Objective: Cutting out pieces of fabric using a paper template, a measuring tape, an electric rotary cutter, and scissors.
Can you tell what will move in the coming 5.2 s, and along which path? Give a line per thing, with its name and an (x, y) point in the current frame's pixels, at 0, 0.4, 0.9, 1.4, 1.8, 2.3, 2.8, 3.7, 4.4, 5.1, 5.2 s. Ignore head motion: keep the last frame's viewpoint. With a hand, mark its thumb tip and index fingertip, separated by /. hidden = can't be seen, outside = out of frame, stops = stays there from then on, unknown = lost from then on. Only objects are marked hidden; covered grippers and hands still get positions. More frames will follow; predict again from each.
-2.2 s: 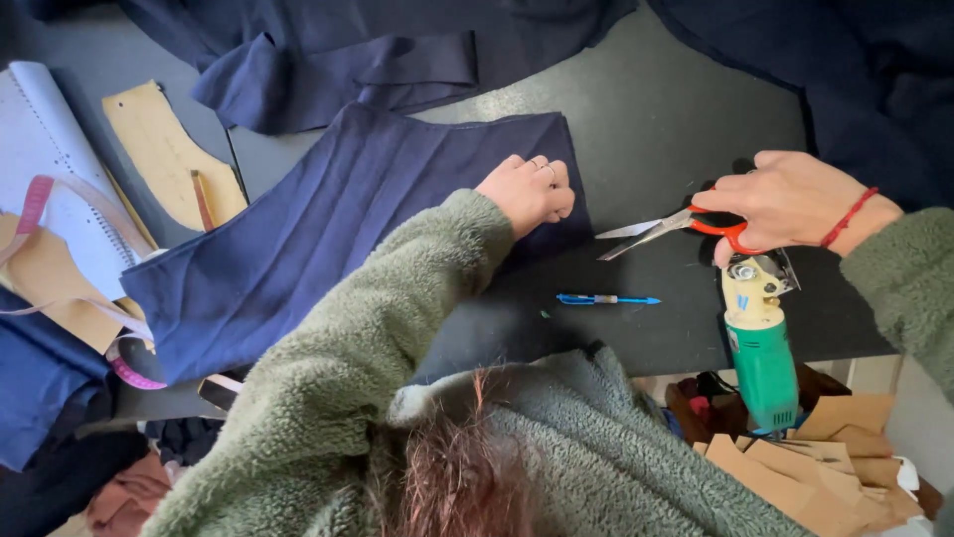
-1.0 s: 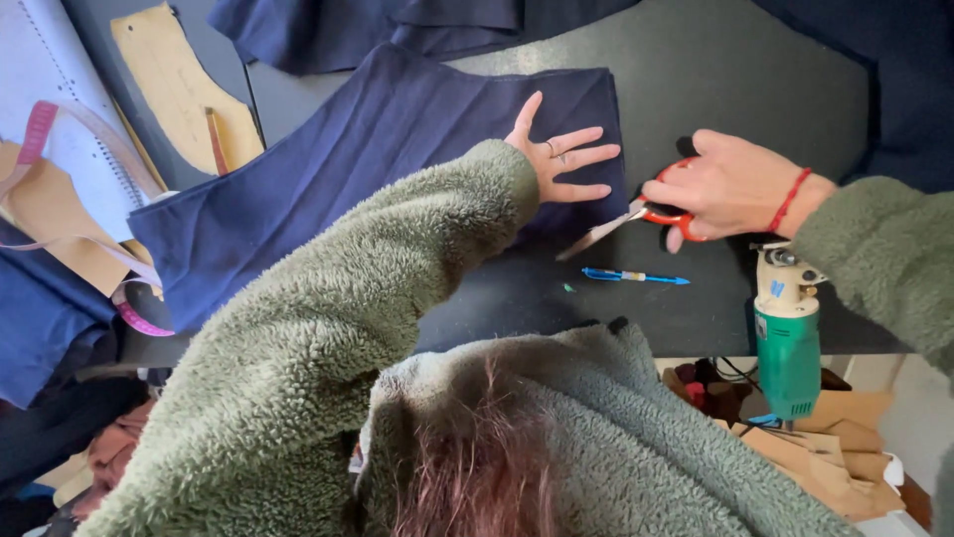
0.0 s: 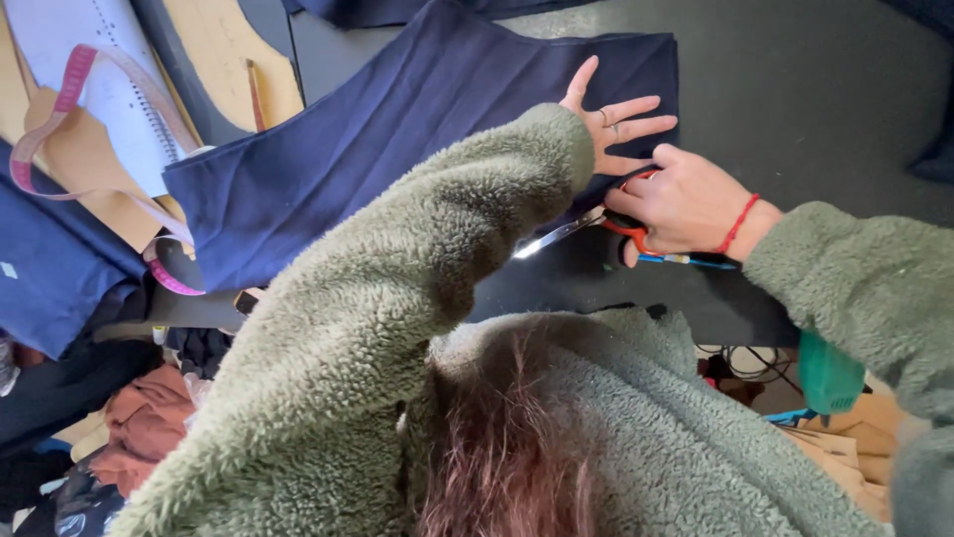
orange-handled scissors: (596, 218) (600, 216) (579, 207) (554, 211) (531, 215) (510, 215) (482, 217) (497, 220) (470, 218) (454, 222) (453, 221)
cut navy fabric piece: (417, 112) (417, 112) (417, 112) (417, 112) (417, 112) (417, 112) (417, 112) (455, 125) (461, 116) stops
left hand: (614, 180)/(640, 168) (538, 177)/(557, 166) (503, 184)/(555, 163) (521, 180)/(568, 158) (526, 171)/(570, 149) (429, 200)/(441, 196) (395, 208)/(447, 191) (267, 152)/(250, 146) (375, 201)/(428, 184) (380, 204)/(441, 178) (384, 204)/(443, 179)
right hand: (618, 249)/(626, 203) (619, 254)/(623, 201) (602, 240)/(599, 190) (572, 252)/(574, 199) (549, 243)/(548, 200) (529, 272)/(504, 196) (496, 253)/(486, 207) (501, 245)/(490, 212) (482, 248)/(464, 204) (464, 260)/(446, 213) (462, 259)/(445, 214)

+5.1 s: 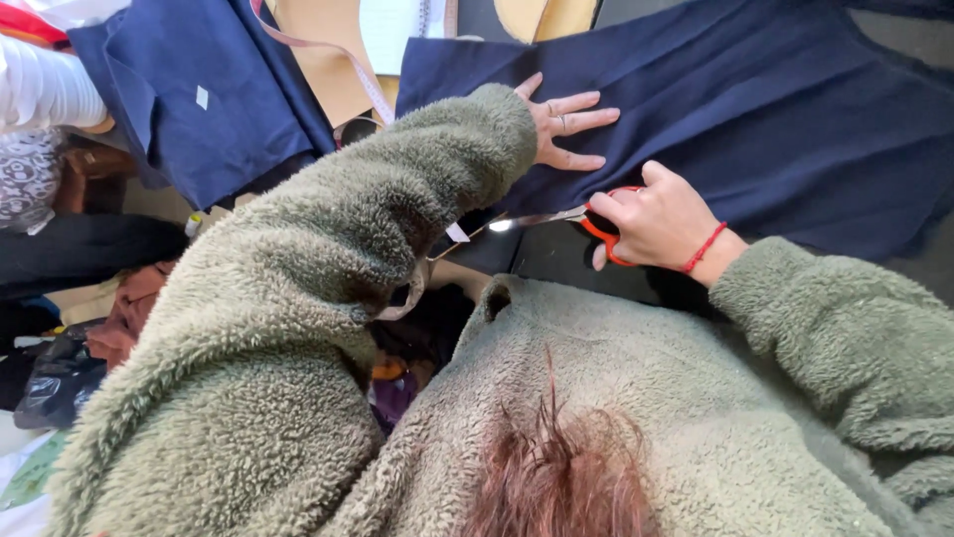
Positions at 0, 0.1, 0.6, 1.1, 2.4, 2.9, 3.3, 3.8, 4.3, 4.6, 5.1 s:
orange-handled scissors: (581, 213) (581, 212) (560, 211) (539, 210) (499, 241) (520, 278) (732, 289) (713, 298) stops
cut navy fabric piece: (701, 122) (701, 122) (701, 122) (701, 122) (701, 122) (701, 122) (693, 122) (628, 141) (664, 138) (659, 137) (748, 126)
left hand: (524, 164)/(597, 166) (529, 166)/(599, 168) (554, 171)/(614, 168) (563, 153)/(617, 158) (580, 155)/(639, 168) (549, 148)/(586, 141) (424, 161)/(392, 149) (409, 161)/(374, 166) (406, 165)/(387, 163) (392, 157)/(376, 158) (601, 168)/(589, 150)
right hand: (593, 255)/(605, 203) (592, 254)/(604, 204) (585, 243)/(593, 205) (560, 231)/(570, 209) (486, 251)/(488, 227) (548, 305)/(541, 266) (762, 333)/(753, 295) (869, 200)/(922, 183) (895, 178)/outside (913, 173)/outside outside

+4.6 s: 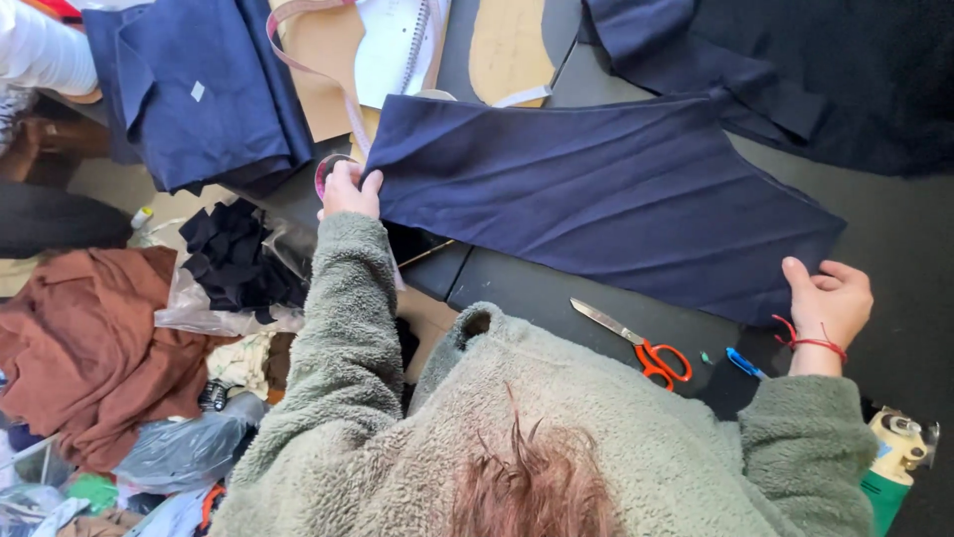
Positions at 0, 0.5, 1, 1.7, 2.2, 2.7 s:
cut navy fabric piece: (611, 201) (680, 206) (611, 177) stops
roll of masking tape: (435, 95) (435, 95) (435, 95) (750, 290) (670, 417) (524, 520)
blue pen: (748, 365) (748, 365) (748, 365) (777, 387) (837, 407) (837, 407)
left hand: (379, 176)/(363, 174) (567, 217)/(559, 200) (469, 181)/(454, 160) (660, 298)/(665, 305) (626, 387)/(616, 411) outside/(500, 527)
right hand: (794, 263)/(829, 266) (830, 257)/(856, 262) (608, 212)/(610, 200) (767, 407)/(790, 404) (682, 435)/(691, 435) outside

